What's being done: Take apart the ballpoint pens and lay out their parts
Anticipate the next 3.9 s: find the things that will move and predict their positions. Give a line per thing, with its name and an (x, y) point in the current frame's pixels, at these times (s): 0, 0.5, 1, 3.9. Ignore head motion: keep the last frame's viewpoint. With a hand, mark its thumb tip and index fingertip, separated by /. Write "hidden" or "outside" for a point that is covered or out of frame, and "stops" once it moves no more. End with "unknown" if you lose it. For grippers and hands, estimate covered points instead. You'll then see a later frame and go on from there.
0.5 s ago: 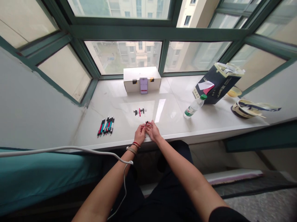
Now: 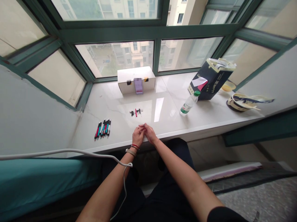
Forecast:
left hand: (145, 130)/(146, 128) (144, 130)/(145, 128) (144, 129)/(147, 130) (133, 131)/(134, 128)

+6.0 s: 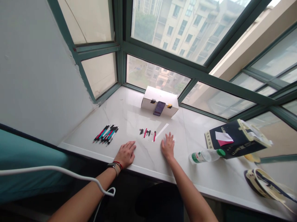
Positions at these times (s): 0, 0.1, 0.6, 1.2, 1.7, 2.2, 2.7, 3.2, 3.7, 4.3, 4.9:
black ballpoint pen: (112, 136) (112, 136) (112, 136) (115, 131) (117, 137) (138, 142) (131, 146) (135, 152) (138, 153) stops
left hand: (133, 153)/(137, 148) (133, 153)/(137, 148) (131, 154)/(134, 148) (116, 138)/(110, 135) (116, 142)/(113, 142) (141, 147)/(138, 146) (136, 149)/(134, 146) (140, 156)/(139, 153) (139, 156)/(138, 153) (138, 149)/(135, 154) (137, 149)/(134, 154)
right hand: (164, 140)/(166, 133) (164, 148)/(166, 141) (163, 153)/(164, 147) (163, 153)/(165, 147) (163, 153)/(165, 147) (163, 153)/(165, 147) (163, 153)/(165, 147) (150, 153)/(145, 161) stops

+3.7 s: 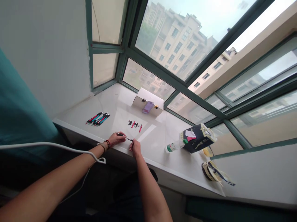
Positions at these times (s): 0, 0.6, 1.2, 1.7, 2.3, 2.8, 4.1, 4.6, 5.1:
black ballpoint pen: (126, 138) (126, 137) (126, 137) (126, 138) (127, 138) (128, 137) (122, 133) (113, 130) (113, 130)
small pen tip cone: hidden hidden hidden hidden hidden hidden hidden (130, 137) (127, 127)
left hand: (127, 138)/(126, 137) (127, 133)/(123, 138) (126, 132)/(122, 137) (127, 133)/(123, 138) (127, 135)/(124, 136) (126, 133)/(122, 141) (120, 135)/(116, 139) (111, 131)/(109, 134) (111, 131)/(109, 134)
right hand: (134, 139)/(132, 144) (134, 139)/(132, 144) (134, 138)/(132, 144) (133, 140)/(133, 142) (136, 139)/(135, 143) (137, 139)/(135, 142) (136, 139)/(134, 142) (128, 135)/(127, 135) (127, 126)/(126, 127)

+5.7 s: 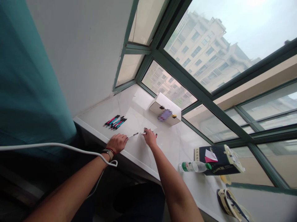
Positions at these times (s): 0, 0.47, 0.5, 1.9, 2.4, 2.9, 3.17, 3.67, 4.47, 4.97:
black ballpoint pen: (130, 137) (131, 138) (131, 138) (154, 154) (151, 155) (152, 159) stops
left hand: (128, 139)/(126, 141) (128, 140)/(127, 140) (128, 140)/(127, 140) (130, 141)/(127, 141) (143, 156)/(143, 151) (147, 157)/(143, 158) (147, 159)/(141, 162) (148, 155)/(141, 159) (148, 160)/(141, 157) (147, 157)/(141, 160)
right hand: (144, 134)/(143, 131) (139, 132)/(140, 140) (139, 132)/(140, 140) (162, 156)/(157, 161) (160, 156)/(157, 163) (151, 156)/(147, 162) (150, 156)/(145, 162) stops

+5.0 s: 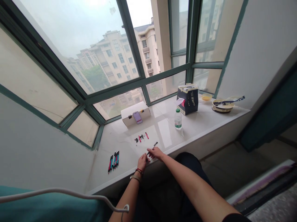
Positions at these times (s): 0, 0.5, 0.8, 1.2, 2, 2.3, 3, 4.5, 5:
black ballpoint pen: (152, 149) (151, 148) (152, 147) (152, 148) (153, 147) (157, 141) (161, 138) stops
left hand: (146, 152)/(147, 158) (145, 151)/(148, 159) (146, 152)/(148, 157) (145, 152)/(148, 158) (145, 152)/(148, 158) (148, 155)/(149, 155) (133, 150)/(133, 151) (140, 151)/(139, 152) (147, 151)/(146, 152)
right hand: (147, 148)/(149, 154) (146, 149)/(148, 155) (147, 148)/(149, 154) (147, 148)/(149, 155) (149, 146)/(149, 153) (155, 139)/(154, 140) (160, 139)/(159, 135) (160, 139)/(159, 134) (162, 140)/(160, 133)

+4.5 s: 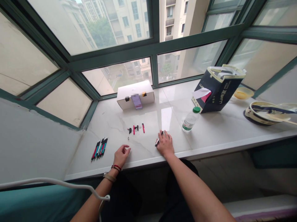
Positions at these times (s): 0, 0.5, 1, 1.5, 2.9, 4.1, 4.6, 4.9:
black ballpoint pen: (159, 139) (159, 141) (129, 159) (126, 182) (125, 203) (130, 216) (127, 210) (127, 209)
left hand: (130, 149)/(129, 148) (137, 154)/(137, 153) (129, 161)/(131, 161) (123, 188)/(131, 186) (121, 210)/(128, 205) outside/(133, 219) (123, 221)/(132, 216) (123, 213)/(131, 212)
right hand: (158, 140)/(158, 133) (160, 143)/(160, 132) (133, 166)/(135, 152) (124, 175)/(132, 185) (123, 211)/(130, 200) (129, 216)/(137, 206) (129, 209)/(136, 202) (130, 209)/(133, 199)

